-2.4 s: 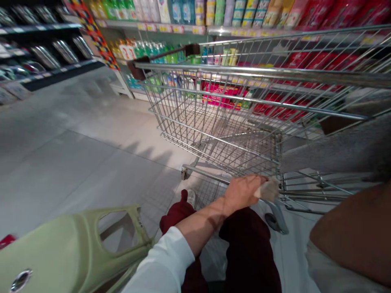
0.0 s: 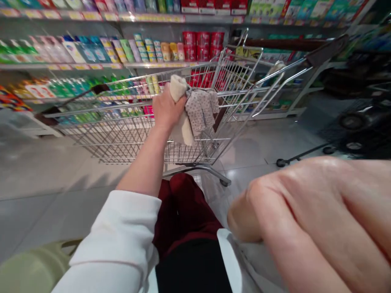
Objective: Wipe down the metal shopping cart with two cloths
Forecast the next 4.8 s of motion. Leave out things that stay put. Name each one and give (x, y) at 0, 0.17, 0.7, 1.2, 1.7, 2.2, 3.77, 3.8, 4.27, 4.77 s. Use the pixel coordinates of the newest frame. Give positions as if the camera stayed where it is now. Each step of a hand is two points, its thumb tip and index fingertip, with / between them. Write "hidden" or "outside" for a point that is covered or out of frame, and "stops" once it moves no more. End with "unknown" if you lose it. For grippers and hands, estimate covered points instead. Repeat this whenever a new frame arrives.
metal wire shopping cart: (174, 122) (173, 121) (169, 118) (163, 122) (168, 118) (166, 125) (175, 120) (175, 120) (177, 123) (176, 124)
cream cloth: (181, 110) (181, 109) (182, 109) (180, 116) (172, 89) (178, 92) (176, 87) (175, 87) (171, 86) (172, 86)
gray dotted cloth: (202, 110) (202, 110) (202, 110) (202, 110) (188, 109) (220, 173) (213, 174) (216, 173) (218, 154) (204, 168)
left hand: (188, 94)/(175, 88) (188, 95)/(176, 88) (188, 97)/(176, 88) (180, 97)/(172, 85) (170, 78)/(166, 65) (181, 88)/(177, 83) (181, 90)/(174, 81) (180, 90)/(174, 80) (178, 89)/(172, 78) (178, 91)/(173, 77)

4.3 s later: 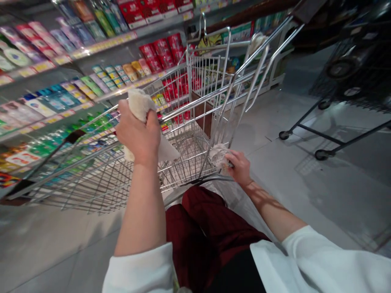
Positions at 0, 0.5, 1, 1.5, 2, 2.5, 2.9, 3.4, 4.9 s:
cream cloth: (142, 110) (142, 109) (143, 107) (144, 110) (146, 112) (147, 114) (148, 112) stops
gray dotted cloth: (220, 156) (212, 175) (208, 171) (205, 169) (204, 187) (232, 135) (224, 131) (219, 135) (224, 140)
left hand: (150, 110)/(140, 101) (152, 112)/(140, 99) (150, 112)/(138, 103) (153, 113)/(140, 105) (152, 113)/(141, 108) (153, 114)/(139, 107) (153, 114)/(141, 106) (153, 114)/(142, 107) (156, 115)/(142, 106)
right hand: (224, 162)/(222, 156) (214, 174)/(211, 170) (206, 171)/(208, 162) (210, 162)/(212, 151) (206, 179)/(205, 170) (240, 131)/(245, 120) (226, 126)/(233, 115) (224, 119)/(228, 107) (223, 143)/(225, 132)

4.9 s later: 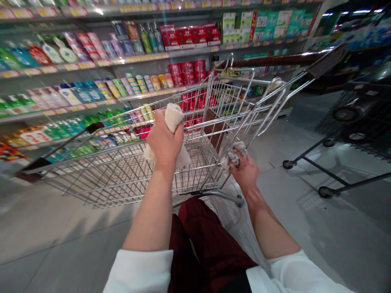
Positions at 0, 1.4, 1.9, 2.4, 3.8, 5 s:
cream cloth: (174, 120) (175, 122) (175, 121) (175, 122) (131, 135) (140, 136)
gray dotted cloth: (233, 157) (220, 154) (207, 165) (202, 153) (192, 174) (182, 175)
left hand: (179, 124)/(169, 113) (179, 124)/(169, 113) (180, 124)/(171, 114) (179, 124)/(169, 114) (136, 135)/(129, 129) (147, 133)/(137, 127)
right hand: (231, 160)/(234, 150) (220, 163)/(221, 152) (207, 173)/(207, 170) (206, 158)/(205, 150) (198, 176)/(195, 173) (187, 174)/(184, 173)

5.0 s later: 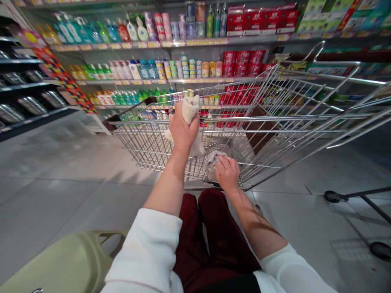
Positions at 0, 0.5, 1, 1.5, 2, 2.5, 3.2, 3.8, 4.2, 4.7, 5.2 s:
metal wire shopping cart: (217, 137) (216, 137) (215, 137) (215, 137) (218, 136) (217, 134) (216, 138) (208, 128) (202, 125) stops
cream cloth: (191, 114) (192, 112) (192, 111) (193, 109) (191, 110) (190, 114) (184, 145) (199, 144) (197, 145) (185, 127) (192, 130)
gray dotted cloth: (213, 162) (216, 162) (219, 162) (206, 150) (197, 151) (220, 116) (211, 128) (208, 120) (212, 133) (206, 146) (208, 149)

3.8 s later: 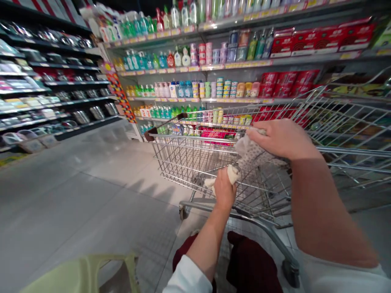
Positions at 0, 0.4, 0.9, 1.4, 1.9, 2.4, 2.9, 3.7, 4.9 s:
metal wire shopping cart: (250, 163) (240, 155) (236, 153) (238, 154) (237, 152) (239, 152) (239, 151) (239, 153) hidden
cream cloth: (230, 175) (228, 176) (219, 155) (226, 159) (212, 151) (208, 166) (199, 170) (182, 161) (176, 162)
gray dotted cloth: (252, 152) (254, 168) (240, 181) (242, 185) (234, 187) (232, 187) (232, 186) (233, 187) hidden
left hand: (229, 181)/(231, 168) (233, 184)/(232, 169) (222, 157)/(211, 150) (237, 160)/(224, 148) (215, 156)/(206, 146) (209, 171)/(205, 166) (209, 173)/(208, 169) (185, 163)/(179, 158) (178, 163)/(174, 161)
right hand: (250, 130)/(255, 135) (260, 166)/(267, 164) (243, 174)/(248, 173) (238, 176)/(240, 175) (239, 176)/(242, 176) stops

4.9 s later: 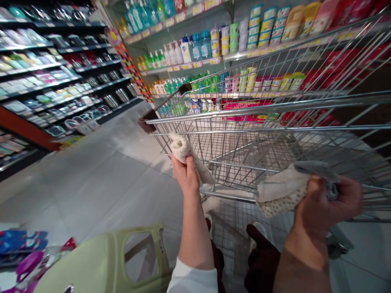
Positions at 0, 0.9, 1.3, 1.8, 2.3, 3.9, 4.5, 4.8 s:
metal wire shopping cart: hidden hidden (267, 131) (266, 140) (262, 140) (260, 135) (259, 136) (264, 140)
cream cloth: (185, 152) (178, 162) (192, 150) (169, 151) (166, 177) (173, 165) (169, 164) (175, 164)
gray dotted cloth: hidden hidden (249, 187) (269, 195) (269, 194) (269, 196) (261, 197) (269, 198)
left hand: (187, 153)/(183, 150) (180, 160)/(177, 156) (194, 151)/(189, 144) (170, 161)/(159, 155) (175, 174)/(168, 170) (183, 167)/(182, 170) (180, 164)/(181, 165) (184, 166)/(186, 170)

